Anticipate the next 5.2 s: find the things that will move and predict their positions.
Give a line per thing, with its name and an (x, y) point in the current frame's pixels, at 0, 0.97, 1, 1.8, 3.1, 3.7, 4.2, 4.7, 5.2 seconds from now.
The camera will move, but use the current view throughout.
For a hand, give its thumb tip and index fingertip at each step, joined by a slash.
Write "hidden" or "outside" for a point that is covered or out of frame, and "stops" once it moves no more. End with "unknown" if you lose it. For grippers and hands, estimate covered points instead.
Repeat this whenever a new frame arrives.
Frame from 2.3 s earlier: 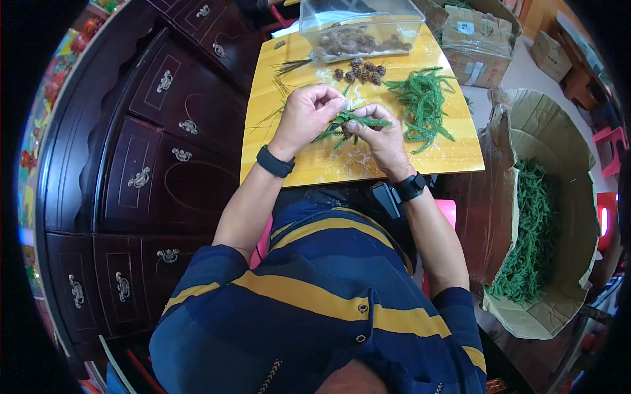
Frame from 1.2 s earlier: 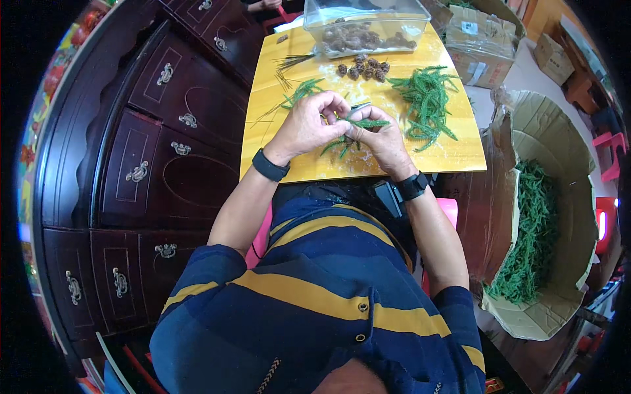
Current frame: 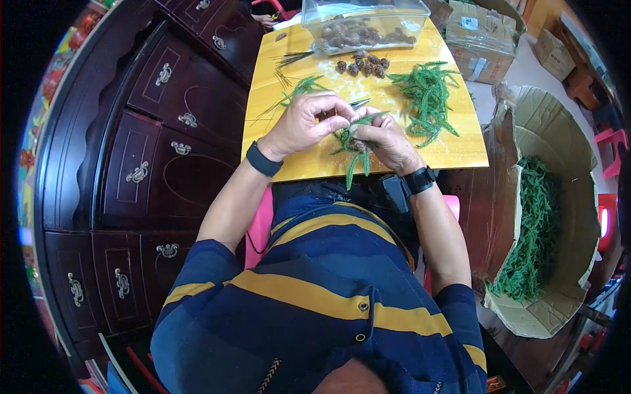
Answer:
left hand: (344, 121)/(347, 117) (341, 136)/(341, 133) (340, 137)/(341, 134) (334, 130)/(330, 134) (331, 132)/(337, 121) (331, 124)/(327, 125) (333, 128)/(334, 124) (328, 146)/(325, 148) (325, 140)/(322, 137)
right hand: (353, 131)/(350, 123) (349, 143)/(345, 135) (348, 144)/(344, 135) (346, 136)/(344, 127) (349, 142)/(346, 127) (346, 136)/(345, 124) (350, 140)/(349, 131) (343, 147)/(342, 138) (343, 148)/(340, 136)

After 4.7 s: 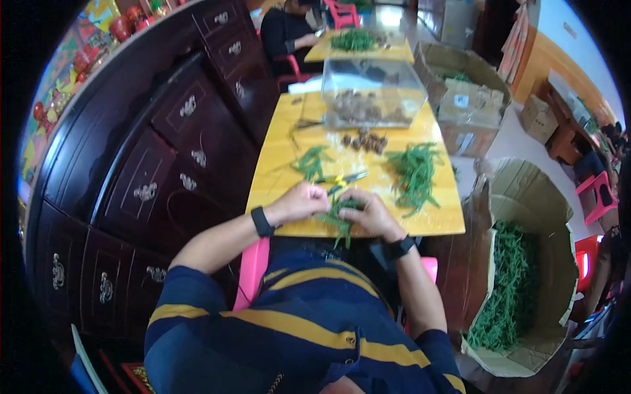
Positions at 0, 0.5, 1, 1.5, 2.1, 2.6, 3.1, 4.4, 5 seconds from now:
green artificial pine sprig bundle: (340, 212) (342, 212) (345, 210) (348, 208) (366, 195) (369, 192) (370, 197) (363, 191) (366, 181)
yellow and black pliers: (343, 179) (343, 179) (343, 179) (343, 179) (343, 179) (329, 170) (334, 185) stops
left hand: (329, 209)/(325, 210) (328, 204)/(326, 201) (329, 202)/(329, 197) (330, 204)/(330, 201) (332, 195)/(329, 179) (313, 193)/(314, 189) (306, 197)/(326, 176) (313, 200)/(321, 183) (318, 203)/(318, 192)
right hand: (341, 212)/(341, 204) (342, 213)/(341, 202) (346, 209)/(344, 198) (347, 211)/(346, 198) (370, 190)/(363, 181) (376, 187)/(368, 179) (376, 191)/(366, 184) (367, 187)/(363, 180) (374, 178)/(376, 165)

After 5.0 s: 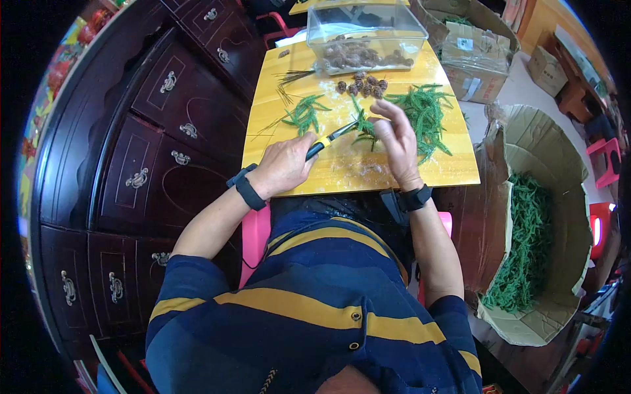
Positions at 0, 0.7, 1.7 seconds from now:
yellow and black pliers: (329, 138) (341, 143) (337, 141)
left hand: (315, 157)/(314, 145) (327, 165)/(325, 150) (326, 163)/(321, 151)
right hand: (375, 123)/(377, 109) (364, 135)/(374, 124) (367, 133)/(367, 125)

